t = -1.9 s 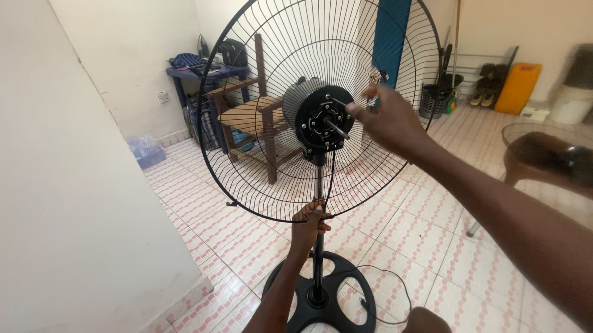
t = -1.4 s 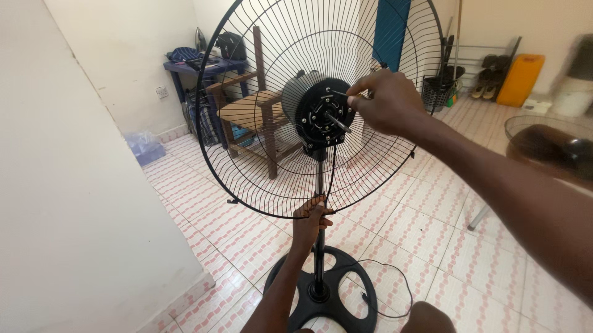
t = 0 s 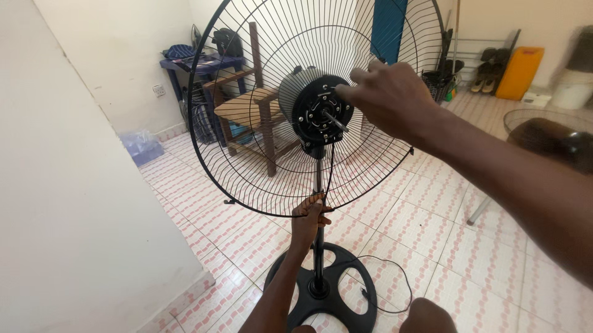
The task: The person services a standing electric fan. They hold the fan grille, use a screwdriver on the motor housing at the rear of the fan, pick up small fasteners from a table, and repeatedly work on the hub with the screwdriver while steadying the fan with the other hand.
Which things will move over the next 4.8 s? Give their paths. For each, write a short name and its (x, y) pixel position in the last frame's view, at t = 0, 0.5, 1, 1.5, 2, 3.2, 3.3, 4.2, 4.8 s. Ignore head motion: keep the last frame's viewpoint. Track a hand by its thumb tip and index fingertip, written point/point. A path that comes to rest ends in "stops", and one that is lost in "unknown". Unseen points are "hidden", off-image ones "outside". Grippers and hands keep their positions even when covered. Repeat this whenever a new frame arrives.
yellow and black screwdriver: (358, 91) (358, 99) (359, 108) (353, 156) stops
right hand: (359, 92)/(346, 86) (344, 95)/(341, 89) (351, 118)/(344, 101) (349, 161)/(345, 144) (351, 164)/(343, 145) (348, 162)/(343, 147) stops

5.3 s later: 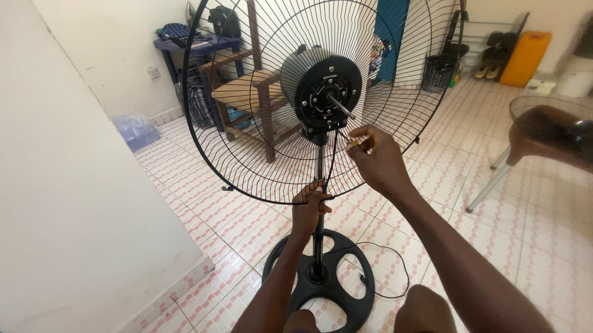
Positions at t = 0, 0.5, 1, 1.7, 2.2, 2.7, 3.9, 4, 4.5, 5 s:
right hand: (351, 147)/(353, 134) (354, 136)/(367, 132) (356, 145)/(370, 139) (356, 138)/(362, 140) (368, 149)/(379, 148) (371, 150)/(369, 157) (362, 154)/(360, 141) (361, 154)/(358, 141) (359, 153)/(359, 139) (361, 143)/(366, 137)

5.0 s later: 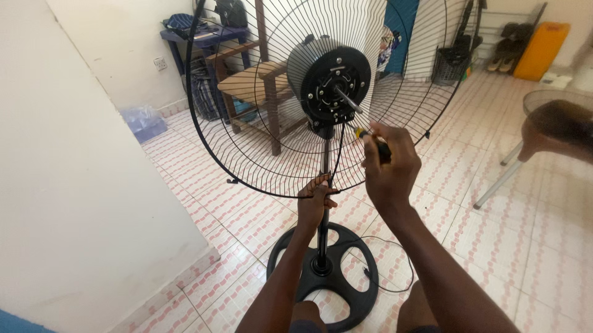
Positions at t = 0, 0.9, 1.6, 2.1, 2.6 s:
right hand: (368, 137)/(373, 130) (368, 133)/(382, 121) (375, 126)/(377, 128) (361, 137)/(373, 131) (357, 142)/(377, 131)

